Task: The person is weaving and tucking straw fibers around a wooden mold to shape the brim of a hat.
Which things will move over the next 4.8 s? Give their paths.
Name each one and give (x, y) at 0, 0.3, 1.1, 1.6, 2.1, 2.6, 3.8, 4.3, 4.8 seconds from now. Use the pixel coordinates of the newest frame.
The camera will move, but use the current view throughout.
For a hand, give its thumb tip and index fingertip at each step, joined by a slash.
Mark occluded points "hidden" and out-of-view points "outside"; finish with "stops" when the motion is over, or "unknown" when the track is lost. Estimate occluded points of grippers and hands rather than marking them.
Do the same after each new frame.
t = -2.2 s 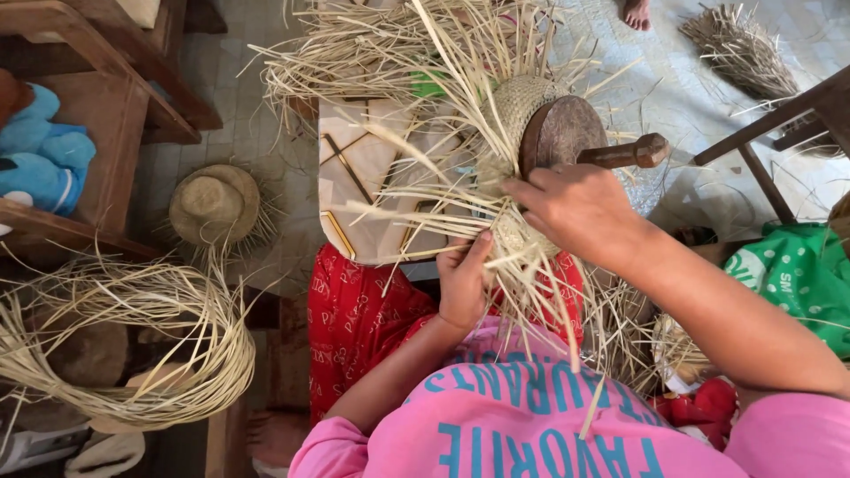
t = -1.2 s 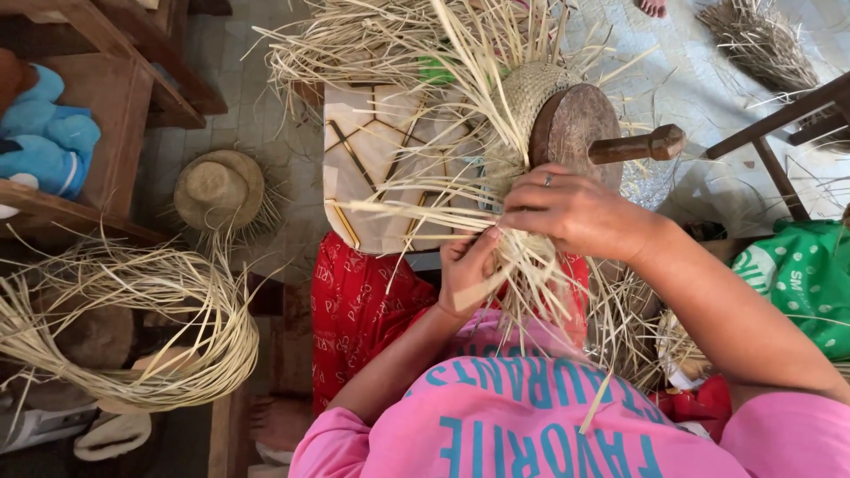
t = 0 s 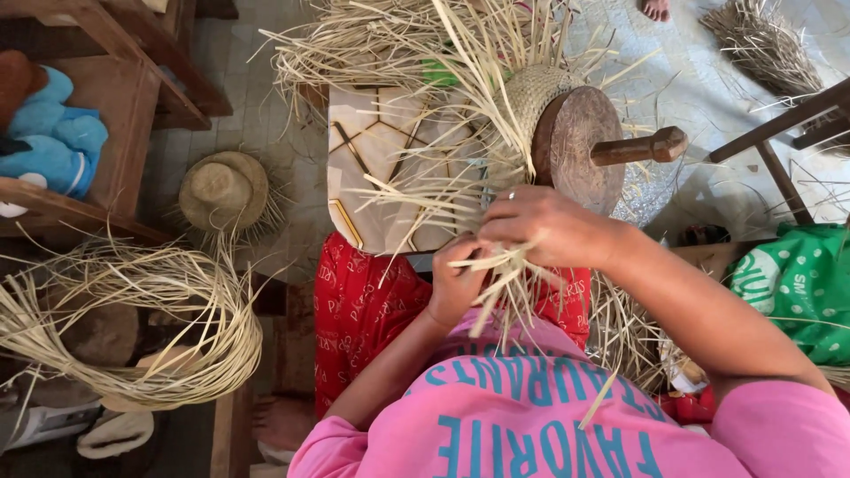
left hand: (494, 250)/(498, 252) (473, 245)/(485, 242) (486, 240)/(493, 248) (491, 248)/(492, 250) (489, 242)/(496, 238) (488, 237)/(490, 235) (489, 228)/(487, 244) (488, 230)/(491, 224) (491, 233)/(493, 239)
right hand: (496, 243)/(480, 239) (498, 242)/(481, 238) (504, 255)/(494, 246) (492, 241)/(489, 234) (504, 247)/(495, 245) (502, 245)/(494, 246) (511, 242)/(494, 242) (509, 233)/(497, 232) (507, 237)/(502, 227)

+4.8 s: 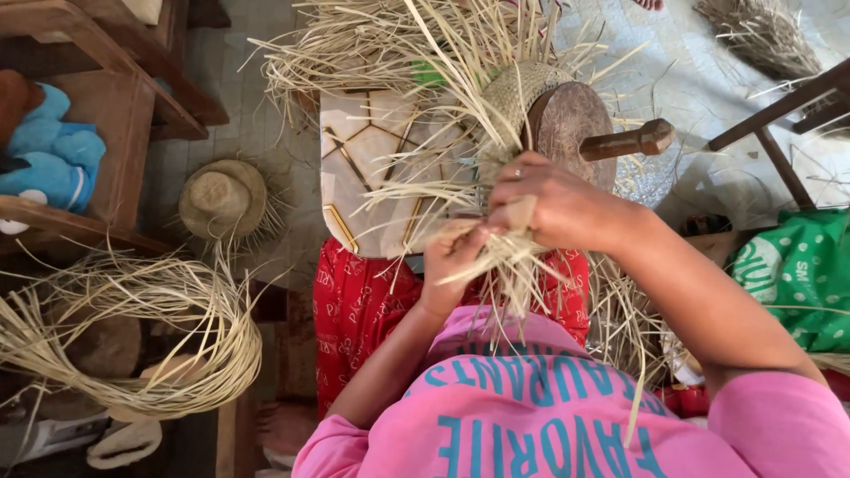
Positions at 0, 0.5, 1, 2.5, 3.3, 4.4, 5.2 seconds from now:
left hand: (487, 231)/(490, 237) (487, 235)/(486, 235) (494, 225)/(493, 227) (496, 220)/(487, 217) (489, 218)/(485, 210) (504, 212)/(499, 207) (503, 215)/(495, 193)
right hand: (502, 234)/(496, 224) (501, 222)/(488, 216) (517, 222)/(500, 225) (499, 212)/(493, 207) (502, 204)/(490, 211) (510, 202)/(511, 197) (523, 209)/(518, 196)

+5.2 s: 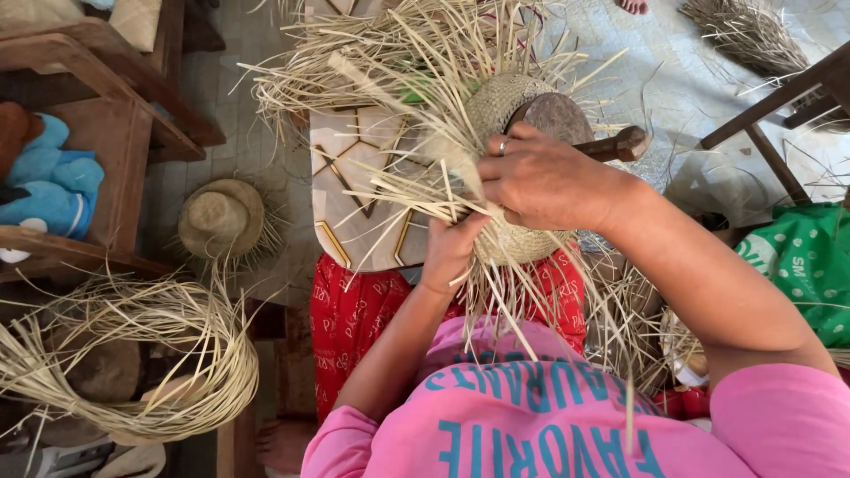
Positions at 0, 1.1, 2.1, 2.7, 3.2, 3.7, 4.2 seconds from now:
round wooden hat mold with handle: (550, 149) (547, 157) (549, 159) (547, 159) (548, 159) (546, 161) (546, 167)
left hand: (491, 219)/(483, 198) (493, 208)/(487, 199) (500, 209)/(492, 198) (497, 209)/(494, 204) (495, 210)/(489, 189) (489, 207)/(485, 196) (462, 189)/(452, 203)
right hand: (508, 213)/(502, 201) (491, 201)/(480, 194) (472, 199)/(476, 192) (518, 205)/(513, 206) (491, 190)/(468, 188) (480, 208)/(492, 197) (514, 341)/(494, 316)

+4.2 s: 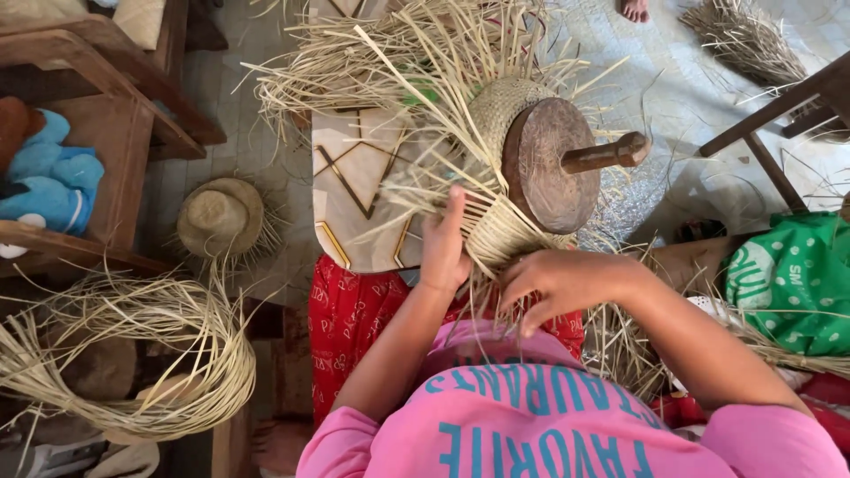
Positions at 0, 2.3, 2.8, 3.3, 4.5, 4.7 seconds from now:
partly woven straw hat: (513, 175) (600, 151) (600, 151) (600, 151) (590, 158) (593, 158)
round wooden hat mold with handle: (551, 165) (638, 142) stops
right hand: (517, 340)/(497, 314) (650, 345)/(623, 326) (681, 281)/(671, 270) (637, 213)/(628, 200) (544, 184)/(545, 172) (541, 182)/(543, 171)

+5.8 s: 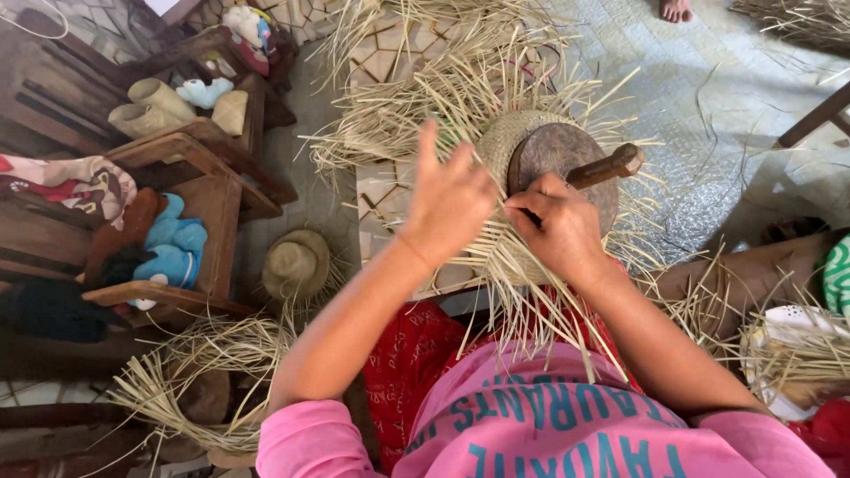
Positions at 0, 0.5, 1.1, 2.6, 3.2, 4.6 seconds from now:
left hand: (488, 189)/(489, 186) (356, 76)/(359, 80) (483, 216)/(482, 217) (244, 120)/(254, 116) (449, 194)/(452, 186) (371, 182)/(376, 188)
right hand: (514, 210)/(513, 203) (507, 200)/(509, 203) (491, 203)/(495, 206) (495, 193)/(499, 203) (506, 207)/(515, 214) (444, 174)/(461, 177)

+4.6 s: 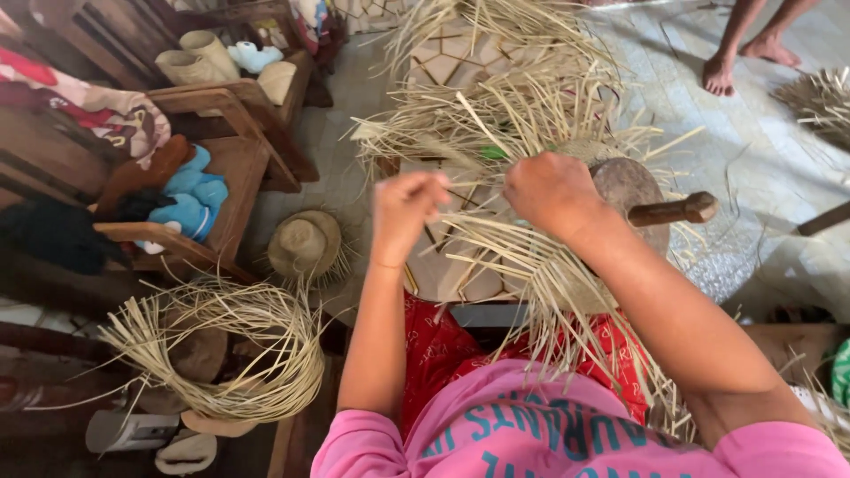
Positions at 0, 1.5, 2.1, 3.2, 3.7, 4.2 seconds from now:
left hand: (444, 181)/(446, 188) (426, 190)/(426, 189) (401, 198)/(401, 192) (344, 206)/(346, 197) unknown
right hand: (514, 189)/(526, 195) (646, 283)/(644, 261) (697, 317)/(689, 296) (715, 440)/(717, 422) (700, 431)/(695, 424) (657, 405)/(660, 406)

